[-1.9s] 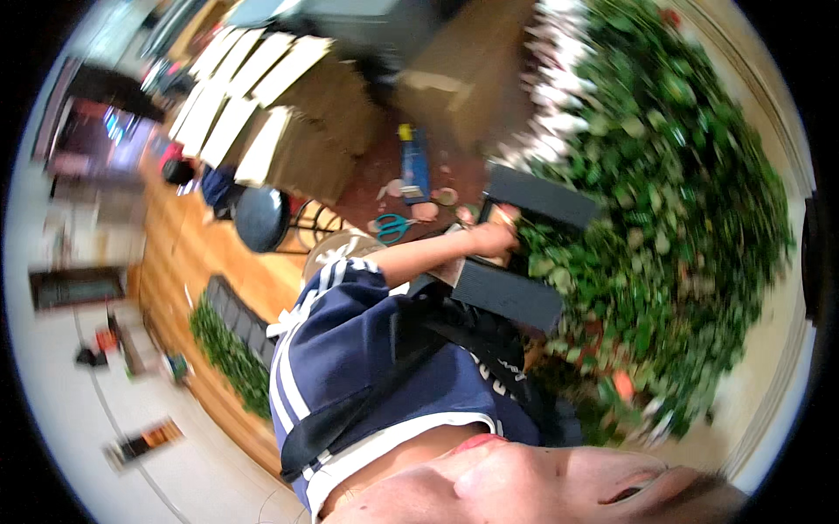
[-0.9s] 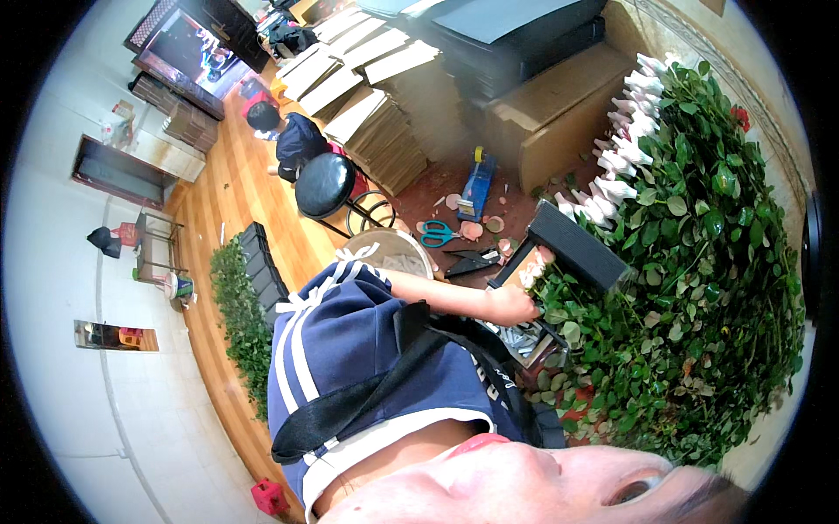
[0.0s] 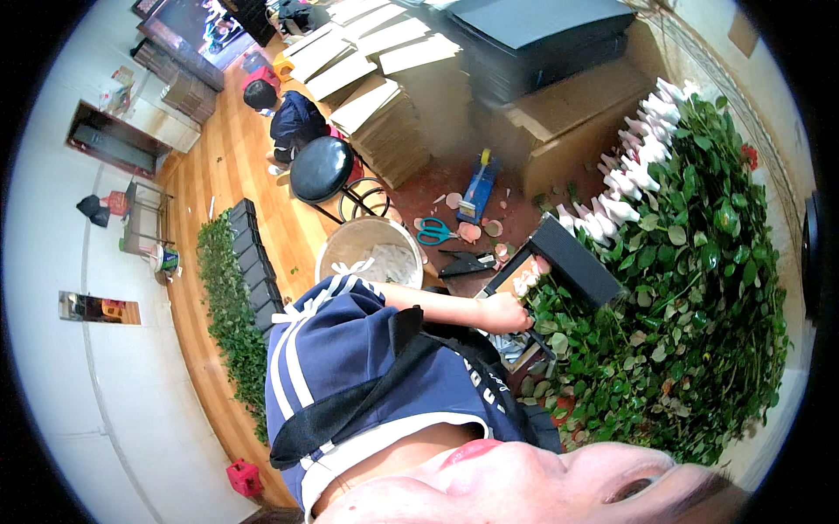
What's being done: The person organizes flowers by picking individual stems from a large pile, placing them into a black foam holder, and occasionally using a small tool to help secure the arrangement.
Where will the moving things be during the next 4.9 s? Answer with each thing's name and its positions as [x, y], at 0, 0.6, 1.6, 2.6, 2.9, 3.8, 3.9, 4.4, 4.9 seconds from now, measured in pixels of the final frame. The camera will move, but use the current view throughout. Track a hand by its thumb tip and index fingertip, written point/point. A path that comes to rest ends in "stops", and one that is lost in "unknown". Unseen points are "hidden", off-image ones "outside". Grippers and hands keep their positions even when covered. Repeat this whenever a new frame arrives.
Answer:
pink rose with leafy stem: hidden hidden hidden hidden [722, 195] [726, 200] [734, 197] [754, 167] [594, 299]
white mesh bud sleeve: hidden hidden hidden hidden hidden hidden hidden [644, 63] [509, 219]
left hand: [514, 325]/[514, 320] [511, 323]/[512, 323] [507, 324]/[514, 323] [509, 323]/[512, 321] [514, 325]/[514, 319] [526, 323]/[525, 318] [525, 322]/[523, 318] [533, 335]/[552, 315] [513, 233]/[522, 207]
right hand: [636, 399]/[655, 392] [607, 342]/[623, 325] [719, 239]/[732, 232] [749, 212]/[754, 199] [740, 227]/[744, 218] [757, 236]/[757, 244] [754, 237]/[757, 234] [773, 305]/[782, 256] [640, 368]/[634, 340]

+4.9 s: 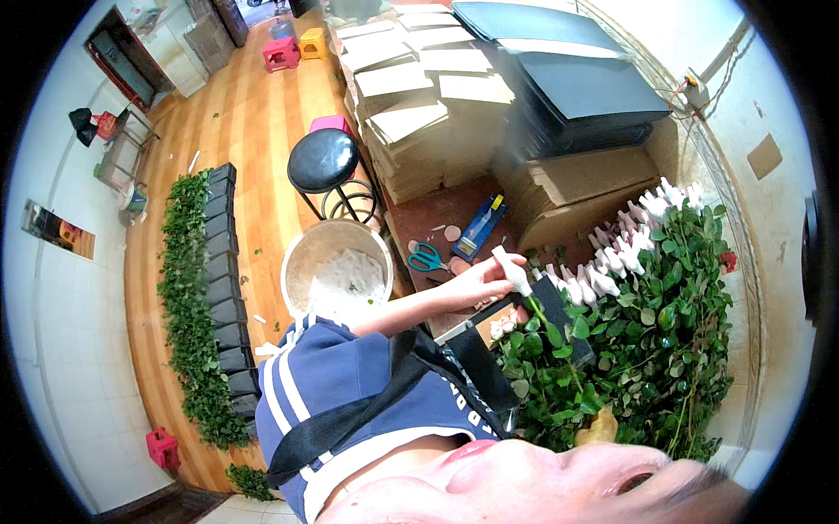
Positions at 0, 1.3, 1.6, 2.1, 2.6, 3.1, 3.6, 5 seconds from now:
pink rose with leafy stem: [566, 356] [548, 393] [604, 437] [620, 263] [583, 407] [500, 389] [503, 375] hidden
left hand: [513, 284]/[525, 262] [518, 329]/[532, 269] [503, 295]/[510, 288] [500, 305]/[502, 305] [484, 304]/[485, 302] [477, 367]/[481, 358] [489, 370]/[487, 364] [496, 370]/[486, 362]
right hand: [591, 422]/[591, 397] [555, 445]/[558, 420] [596, 499]/[616, 484] [651, 344]/[657, 323] [586, 470]/[595, 460] [506, 435]/[513, 427] [519, 358]/[520, 341] [490, 352]/[493, 346]

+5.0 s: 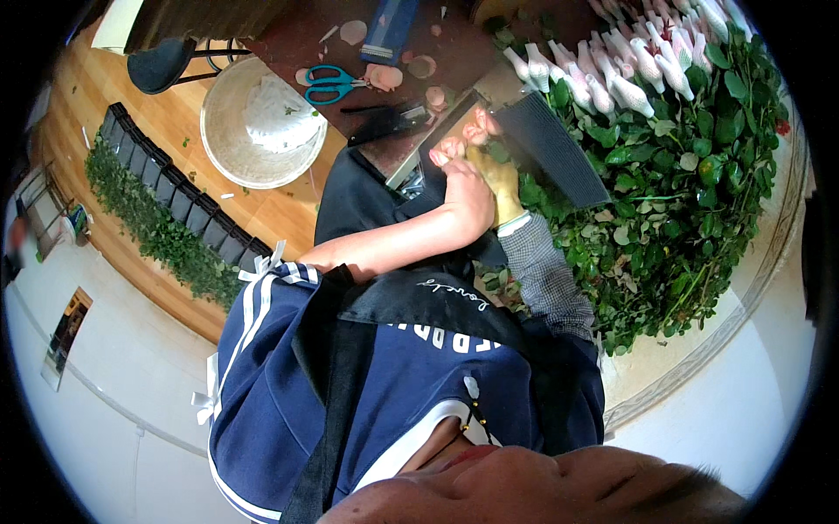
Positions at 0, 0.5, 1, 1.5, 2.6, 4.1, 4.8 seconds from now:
black corrugated sheet: hidden hidden hidden hidden hidden [664, 121] [562, 103]
black stapler: [388, 124] [388, 124] [388, 124] [388, 124] [388, 124] hidden [389, 103]
left hand: [481, 196]/[467, 182] [475, 192]/[465, 179] [474, 185]/[464, 170] [476, 169]/[470, 154] [461, 153]/[454, 141] [483, 127]/[482, 149] [439, 136]/[424, 124]
right hand: [469, 156]/[472, 146] [474, 147]/[487, 149] [487, 148]/[496, 133] [489, 150]/[490, 131] [498, 152]/[505, 121] [607, 290]/[617, 256] [476, 158]/[495, 119]

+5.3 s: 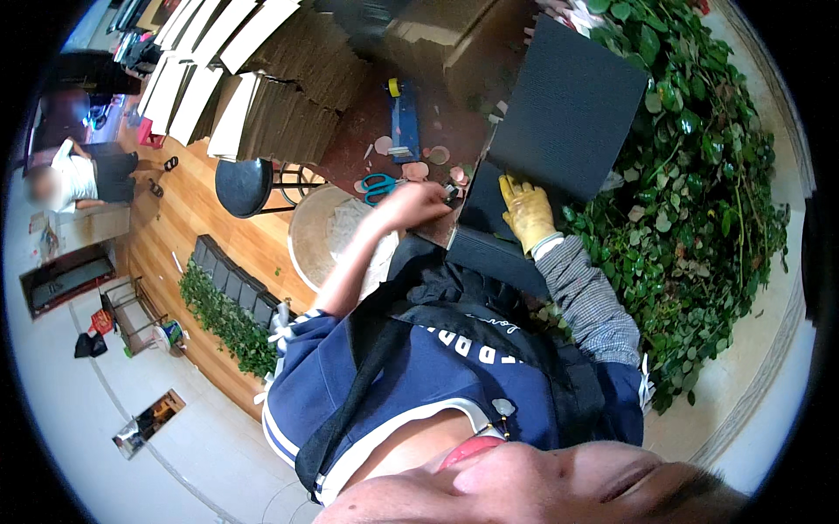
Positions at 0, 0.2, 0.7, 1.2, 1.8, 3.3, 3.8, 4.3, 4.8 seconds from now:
small brown cardboard piece: hidden hidden [245, 96] [385, 203] [496, 198] [489, 204] [496, 184] [487, 178] [504, 186]
black stapler: [446, 196] [427, 209] stops
bunch of white-sleeved roses: hidden hidden hidden hidden hidden hidden [610, 275] [608, 218] [609, 200]
left hand: [444, 208]/[443, 199] [251, 117]/[236, 111] [265, 123]/[225, 106] [384, 263]/[399, 163] [500, 193]/[484, 190] [491, 195]/[480, 192] [489, 211]/[481, 196] [488, 216]/[479, 202] [506, 224]/[502, 212]
right hand: [506, 214]/[505, 177] [507, 215]/[507, 177] [513, 215]/[513, 176] [510, 214]/[507, 175] [526, 201]/[523, 187] [494, 193]/[496, 175] [583, 266]/[602, 260] [596, 222]/[612, 210] [626, 191]/[633, 172]

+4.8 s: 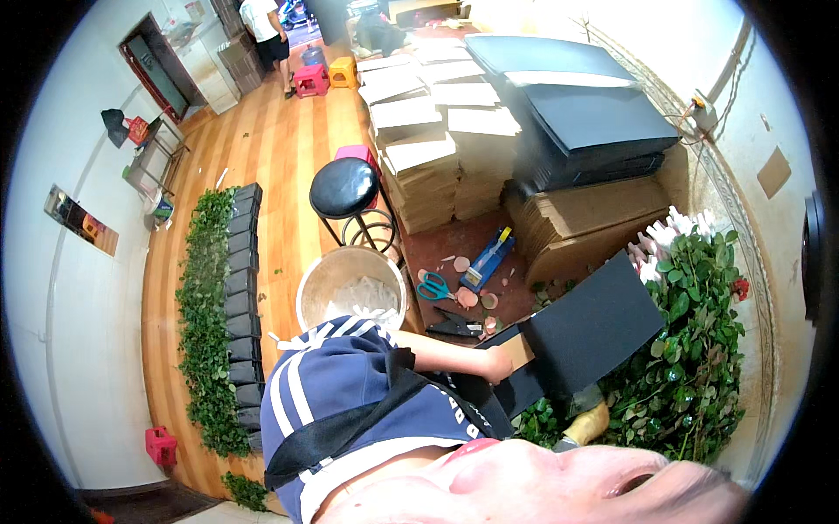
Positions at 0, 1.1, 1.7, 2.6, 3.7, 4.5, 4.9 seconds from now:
bunch of white-sleeved roses: [577, 413] [539, 431] [522, 430] [518, 424] [538, 414] [537, 418] [533, 418]
left hand: [492, 382]/[496, 372] [497, 351]/[507, 351] [517, 328]/[507, 349] [486, 361]/[501, 365] [491, 370]/[505, 367] stops
right hand: [595, 411]/[609, 400] [563, 446]/[570, 433] [527, 457]/[540, 448] [520, 445]/[522, 441] [523, 448]/[530, 448] [529, 438]/[537, 438] [526, 440]/[534, 440]

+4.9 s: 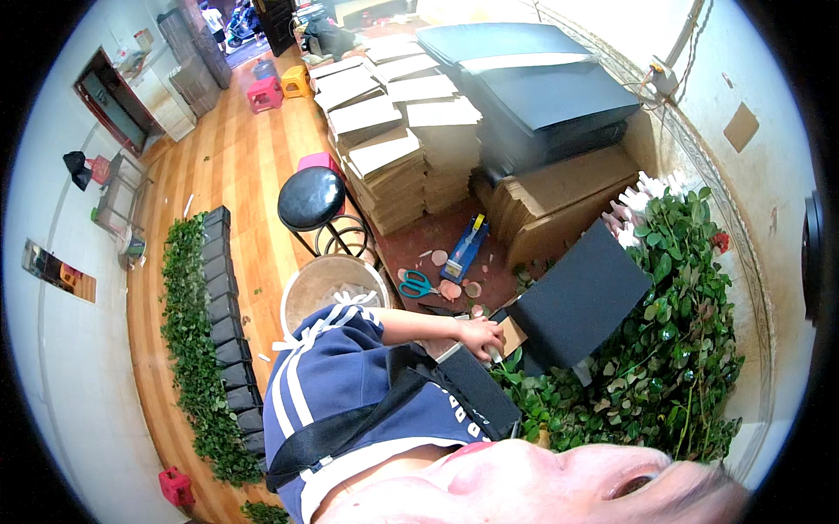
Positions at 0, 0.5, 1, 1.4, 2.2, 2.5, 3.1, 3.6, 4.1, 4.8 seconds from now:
black corrugated sheet: [574, 301] [574, 301] [564, 305] [549, 317] stops
bunch of white-sleeved roses: [535, 400] [531, 400] [528, 394] [517, 391] [513, 405] [515, 408] [516, 403] [517, 411] [510, 406] [510, 406]
white-sleeved rose stem: hidden hidden hidden hidden [683, 296] [706, 318] [690, 317] [677, 372] [527, 402] [528, 396]
right hand: [532, 422]/[540, 420] [529, 431]/[538, 426] [574, 315]/[576, 297] [566, 326]/[560, 316] [683, 315]/[688, 311] [714, 342]/[719, 334] [687, 332]/[696, 331] [661, 443]/[677, 425] [535, 440]/[537, 432] [671, 340]/[690, 329]

